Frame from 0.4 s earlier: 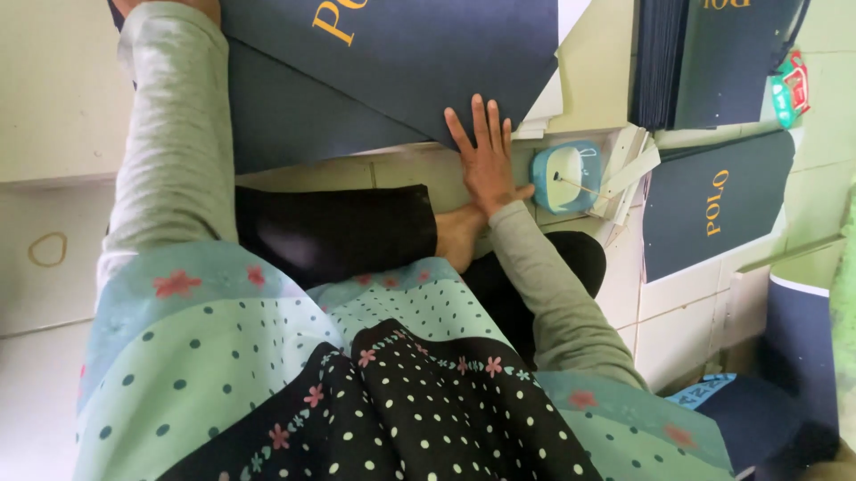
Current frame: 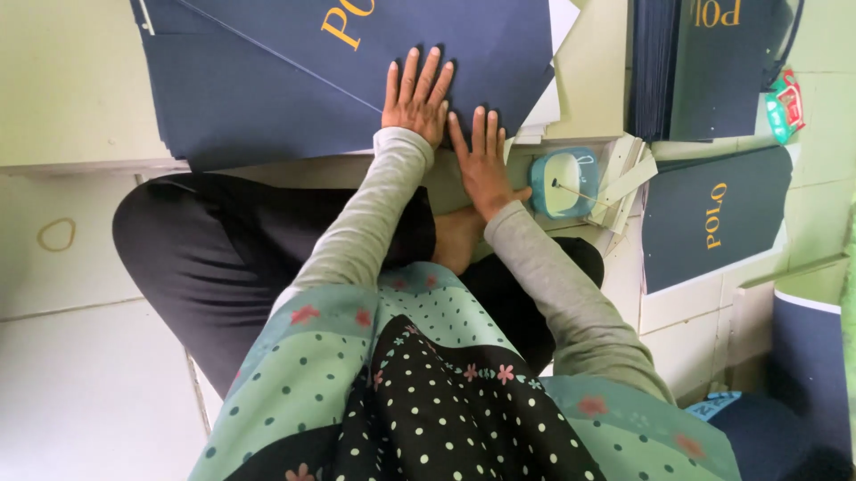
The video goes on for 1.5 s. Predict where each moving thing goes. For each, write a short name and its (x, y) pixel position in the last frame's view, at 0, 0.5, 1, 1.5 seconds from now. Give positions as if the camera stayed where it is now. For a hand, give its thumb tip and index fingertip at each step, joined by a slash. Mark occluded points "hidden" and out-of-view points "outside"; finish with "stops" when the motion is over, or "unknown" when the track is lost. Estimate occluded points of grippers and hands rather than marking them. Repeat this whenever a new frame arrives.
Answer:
navy POLO paper bag: (401, 37) (389, 8) (371, 3) (362, 5)
left hand: (444, 103)/(447, 60) outside (417, 113)/(414, 68) (253, 58)/outside

